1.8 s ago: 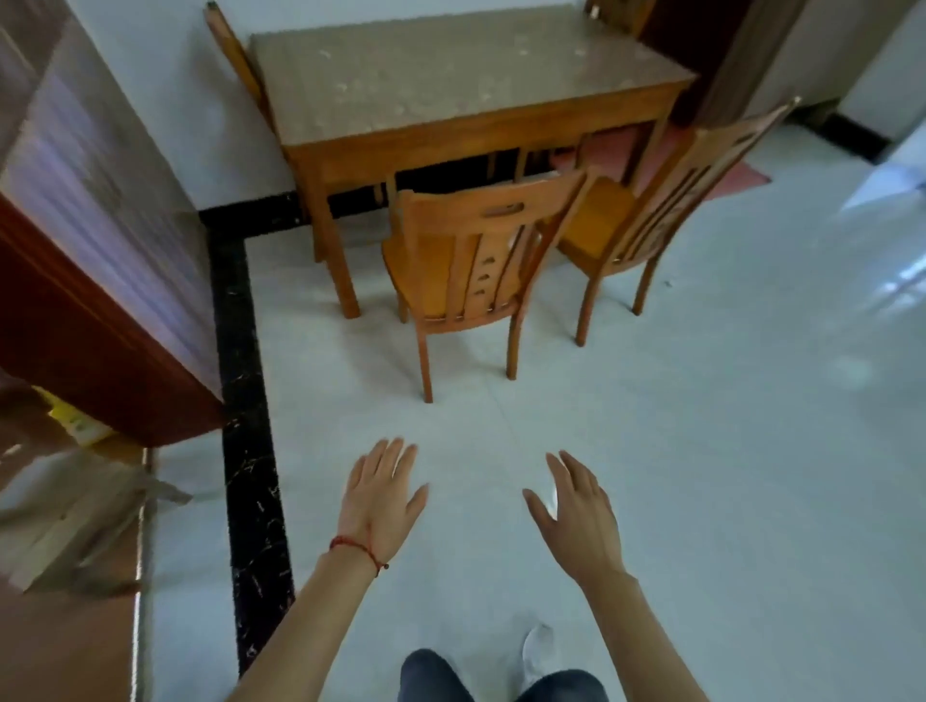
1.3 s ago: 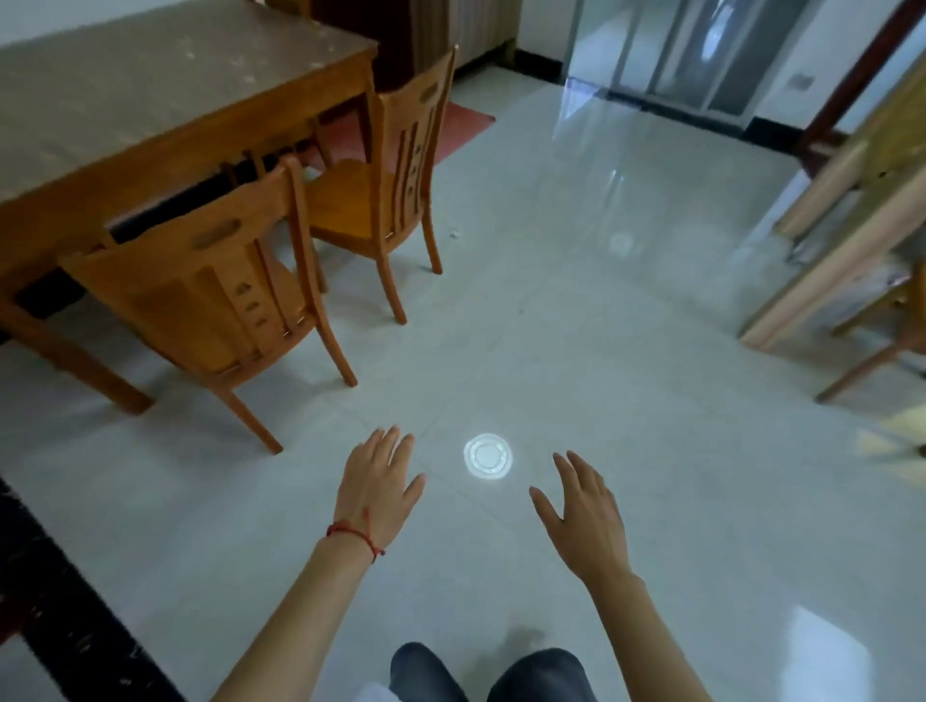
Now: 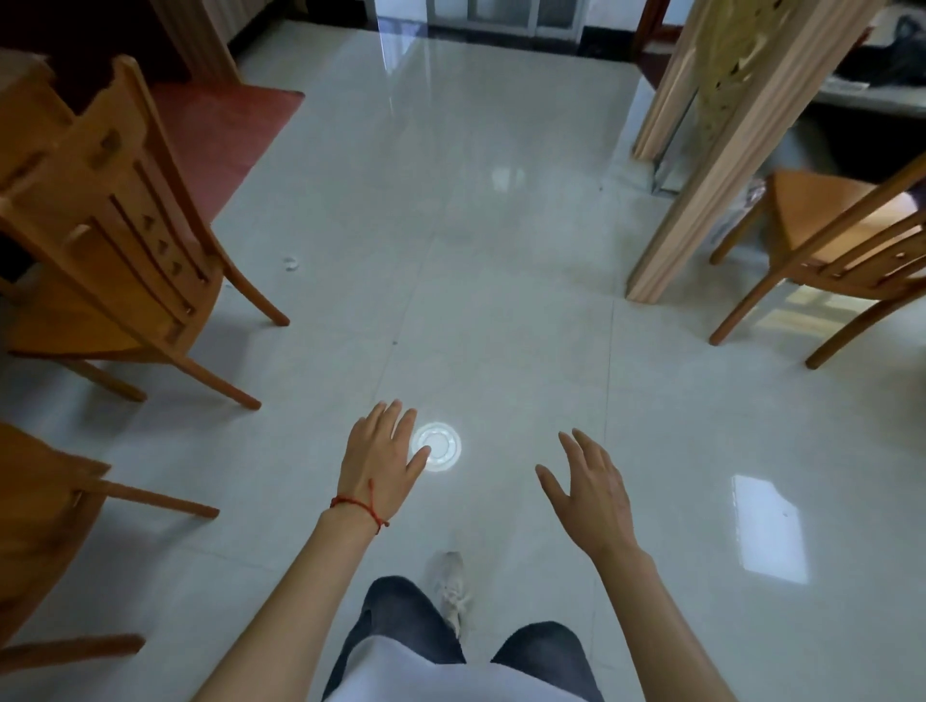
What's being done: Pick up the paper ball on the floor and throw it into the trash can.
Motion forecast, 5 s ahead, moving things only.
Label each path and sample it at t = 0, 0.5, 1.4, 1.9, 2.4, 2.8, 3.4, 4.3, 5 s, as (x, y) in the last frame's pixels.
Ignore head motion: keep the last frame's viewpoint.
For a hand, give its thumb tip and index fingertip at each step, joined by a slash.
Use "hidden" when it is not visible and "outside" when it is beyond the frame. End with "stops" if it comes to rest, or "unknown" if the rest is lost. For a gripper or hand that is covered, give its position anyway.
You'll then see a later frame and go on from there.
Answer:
left hand: (422, 451)/(403, 428) (463, 283)/(447, 282) (457, 107)/(447, 95) (452, 49)/(439, 64) (426, 4)/(417, 39) (376, 20)/(372, 59) (269, 44)/(258, 63) (184, 39)/(196, 77) (217, 137)/(231, 164)
right hand: (540, 465)/(563, 433) (557, 296)/(575, 279) (535, 90)/(548, 84) (518, 38)/(526, 35) outside outside/(404, 10) (300, 3)/(291, 4) (189, 23)/(177, 32) (212, 115)/(204, 126)

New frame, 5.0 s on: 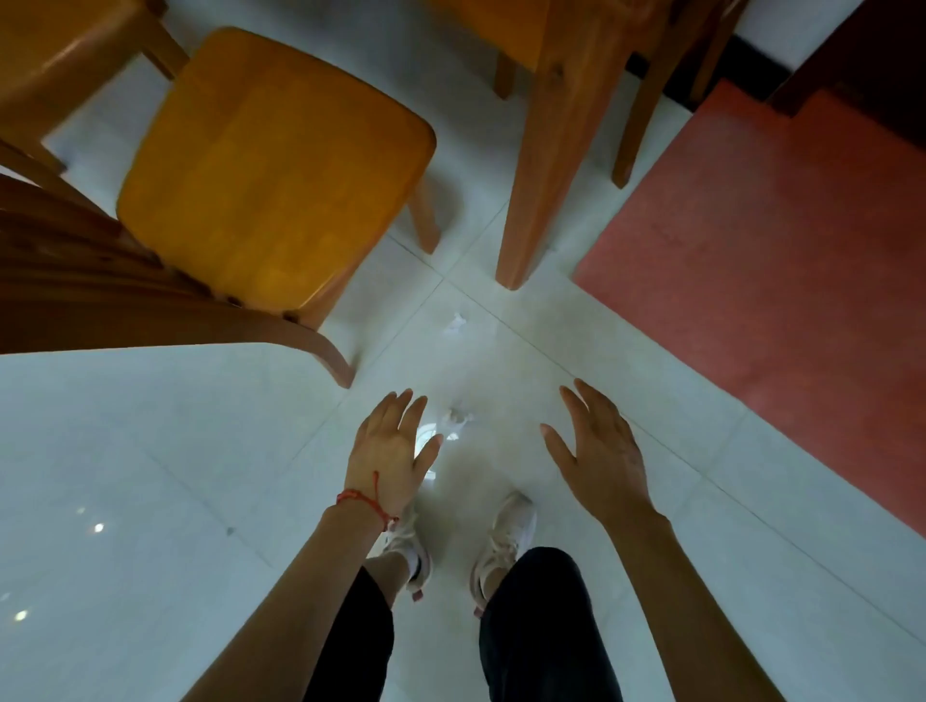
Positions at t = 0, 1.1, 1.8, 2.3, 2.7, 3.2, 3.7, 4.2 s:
crumpled white paper ball: (454, 423) (454, 423) (449, 412) (424, 395) (420, 397) (430, 376) (419, 387) (364, 405)
crumpled white paper ball: (456, 323) (456, 323) (456, 323) (454, 327) (455, 332) (479, 359) (489, 371) (461, 391)
left hand: (441, 420)/(419, 419) (467, 418)/(453, 407) (447, 405)/(445, 402) (420, 387)/(416, 383) (416, 388)/(412, 384) (426, 368)/(424, 365) (417, 375)/(410, 365) (356, 388)/(349, 377)
right hand: (542, 423)/(561, 387) (503, 390)/(512, 371) (482, 371)/(487, 350) (449, 333)/(451, 312) (454, 334)/(452, 329) (470, 352)/(468, 349) (474, 360)/(472, 356) (440, 379)/(449, 380)

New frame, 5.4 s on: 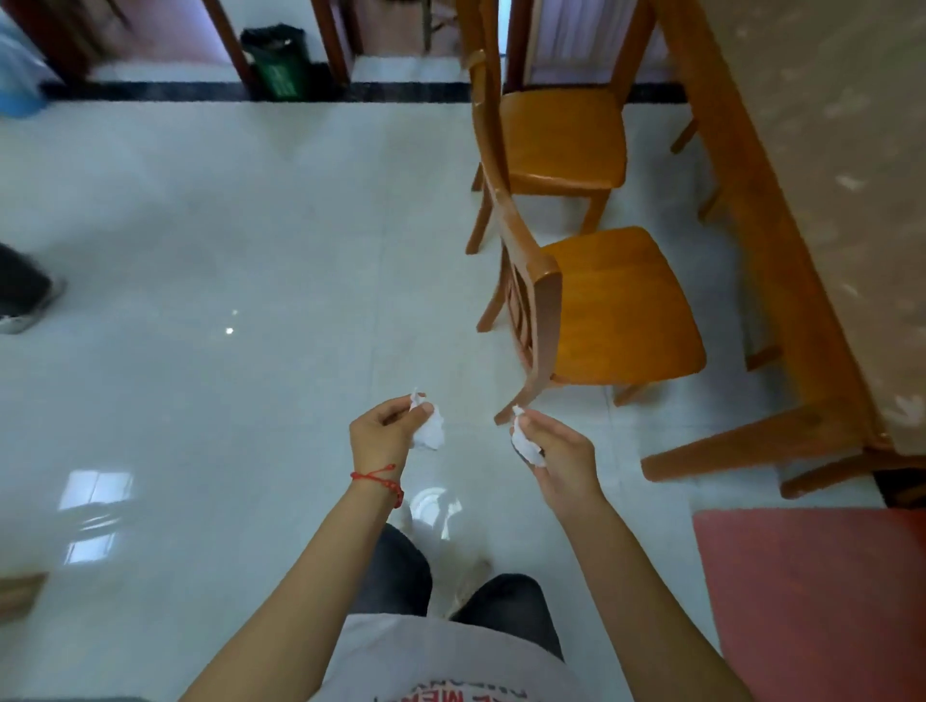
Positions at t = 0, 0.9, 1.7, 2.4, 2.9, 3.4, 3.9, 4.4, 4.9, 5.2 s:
crumpled white paper ball: (427, 426) (137, 383) (142, 177) (94, 36) outside outside outside outside outside outside
crumpled white paper ball: (525, 440) (220, 344) (205, 120) (160, 0) outside outside outside outside outside outside
left hand: (429, 404)/(424, 395) (120, 363)/(116, 357) (128, 152)/(126, 151) (83, 13)/(81, 13) outside outside outside outside outside outside
right hand: (515, 418)/(514, 414) (229, 338)/(226, 333) (212, 126)/(209, 119) (166, 9)/(171, 13) outside outside outside outside outside outside

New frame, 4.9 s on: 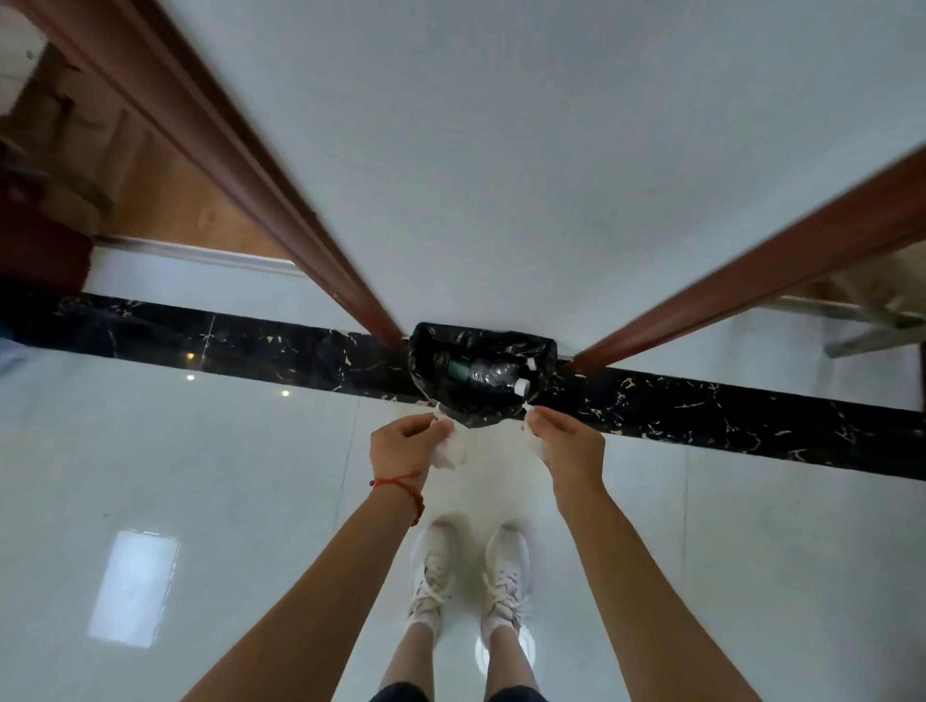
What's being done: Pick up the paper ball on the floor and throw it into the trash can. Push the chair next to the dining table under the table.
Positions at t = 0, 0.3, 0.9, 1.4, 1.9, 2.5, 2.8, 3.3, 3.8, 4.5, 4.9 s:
crumpled white paper ball: (447, 443) (444, 404) (456, 382) (465, 365) hidden hidden hidden hidden hidden hidden hidden
crumpled white paper ball: (532, 433) (514, 409) (519, 404) hidden hidden hidden hidden hidden hidden hidden hidden
left hand: (449, 420)/(443, 415) (444, 384)/(439, 384) (447, 377)/(435, 364) (425, 409)/(416, 396) (421, 421)/(411, 402) (447, 483)/(427, 402) (538, 618)/(496, 460) unknown
right hand: (526, 413)/(528, 405) (508, 394)/(511, 389) (514, 385)/(513, 379) (496, 364)/(495, 367) (513, 420)/(532, 396) (651, 537)/(681, 461) outside/(836, 632) outside unknown

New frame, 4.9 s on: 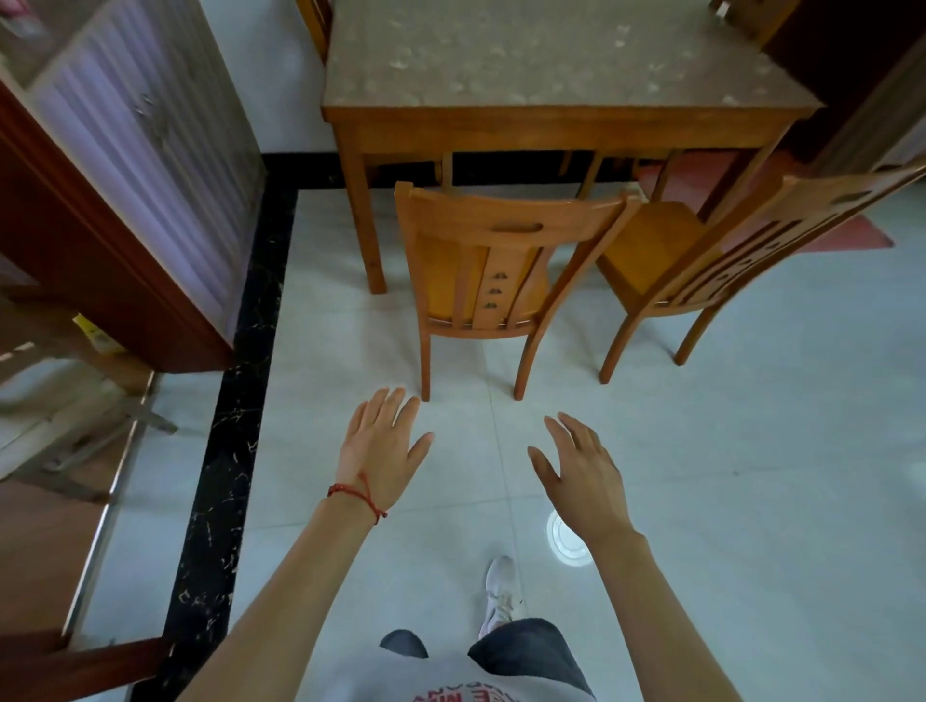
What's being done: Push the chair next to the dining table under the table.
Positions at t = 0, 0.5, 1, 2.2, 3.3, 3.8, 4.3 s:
wooden dining chair: (492, 275) (492, 275) (492, 275) (500, 260) (491, 215) (488, 190) (485, 171)
left hand: (428, 428)/(411, 393) (496, 321)/(469, 306) (483, 218)/(470, 219) (479, 186)/(481, 195) (473, 133)/(474, 136) (472, 103)/(472, 105) (464, 81)/(461, 91)
right hand: (532, 449)/(549, 421) (577, 319)/(584, 301) (575, 221)/(575, 227) (581, 183)/(578, 188) (564, 131)/(562, 135) (556, 103)/(553, 107) (542, 78)/(539, 83)

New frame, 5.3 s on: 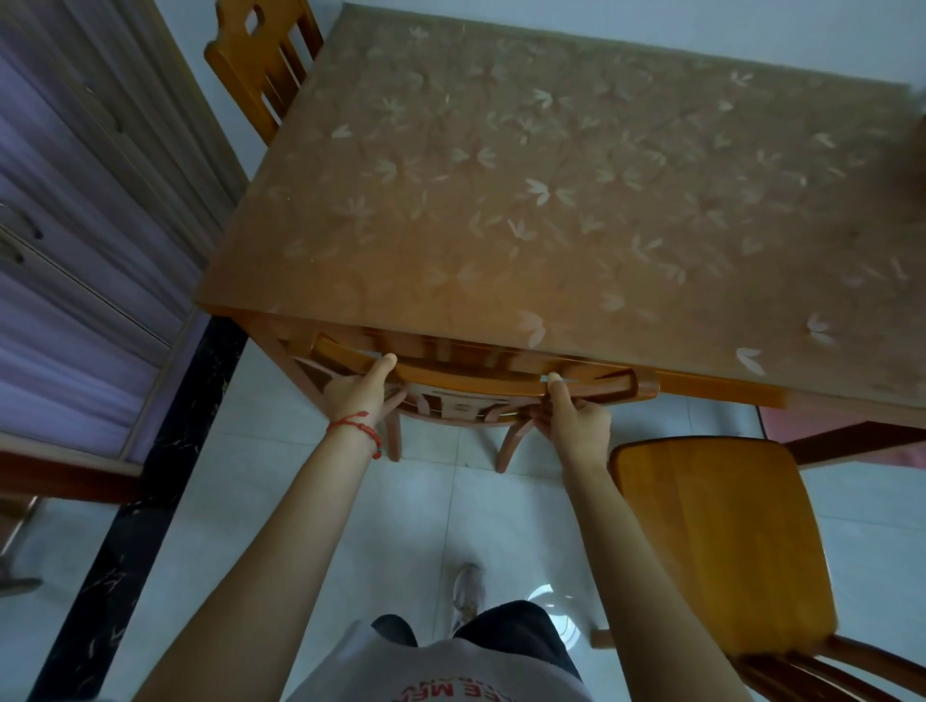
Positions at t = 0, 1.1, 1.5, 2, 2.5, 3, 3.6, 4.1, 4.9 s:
left hand: (394, 354)/(390, 367) (445, 666)/(438, 579) outside outside outside outside outside outside outside
right hand: (551, 377)/(538, 400) outside/(612, 686) outside outside outside outside outside outside outside

